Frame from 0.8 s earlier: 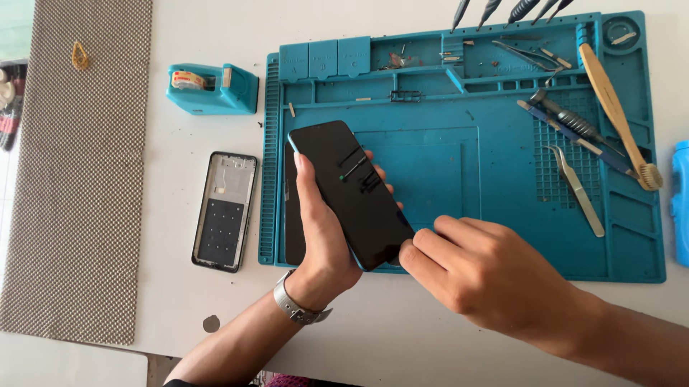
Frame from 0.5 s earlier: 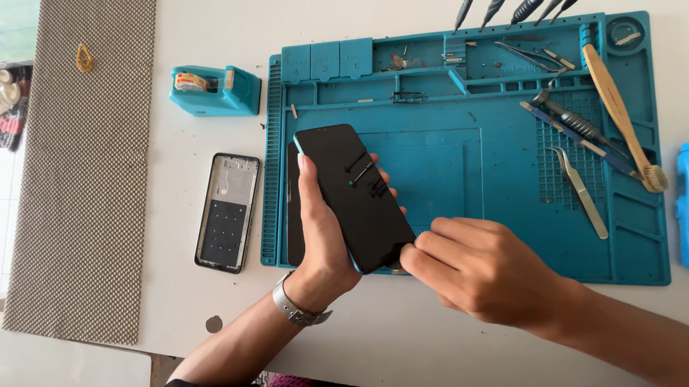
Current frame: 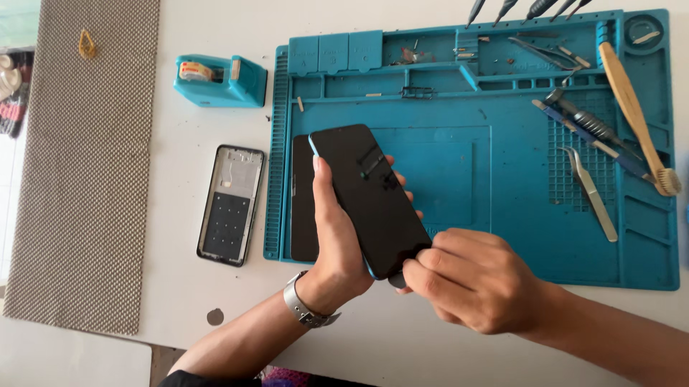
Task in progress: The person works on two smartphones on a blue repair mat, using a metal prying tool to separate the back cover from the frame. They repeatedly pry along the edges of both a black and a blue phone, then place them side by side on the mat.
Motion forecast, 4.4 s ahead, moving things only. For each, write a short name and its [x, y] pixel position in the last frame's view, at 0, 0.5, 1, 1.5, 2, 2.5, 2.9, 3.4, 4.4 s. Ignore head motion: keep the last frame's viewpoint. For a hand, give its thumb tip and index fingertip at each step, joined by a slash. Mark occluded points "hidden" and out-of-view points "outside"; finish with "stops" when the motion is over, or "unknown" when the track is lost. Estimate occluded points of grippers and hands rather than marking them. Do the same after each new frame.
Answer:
blue smartphone: [369, 202] [366, 201] [363, 199] [351, 192] [391, 198] [437, 232] [417, 231] [420, 233] [446, 255]
flat metal prying tool: [398, 279] [396, 285] [401, 282] [401, 280] [436, 244] [467, 207] [535, 130] [506, 147] [482, 207]
left hand: [317, 158]/[393, 166] [314, 156]/[388, 163] [307, 160]/[380, 158] [290, 165]/[366, 151] [340, 180]/[394, 152] [407, 248]/[434, 170] [376, 164]/[470, 195] [368, 175]/[463, 200] [440, 278]/[453, 204]
right hand: [409, 271]/[414, 270] [415, 279]/[423, 274] [401, 279]/[413, 269] [418, 267]/[421, 269] [445, 246]/[442, 239] [475, 223]/[466, 224] [547, 145]/[525, 168] [512, 161]/[500, 188] [487, 215]/[477, 245]

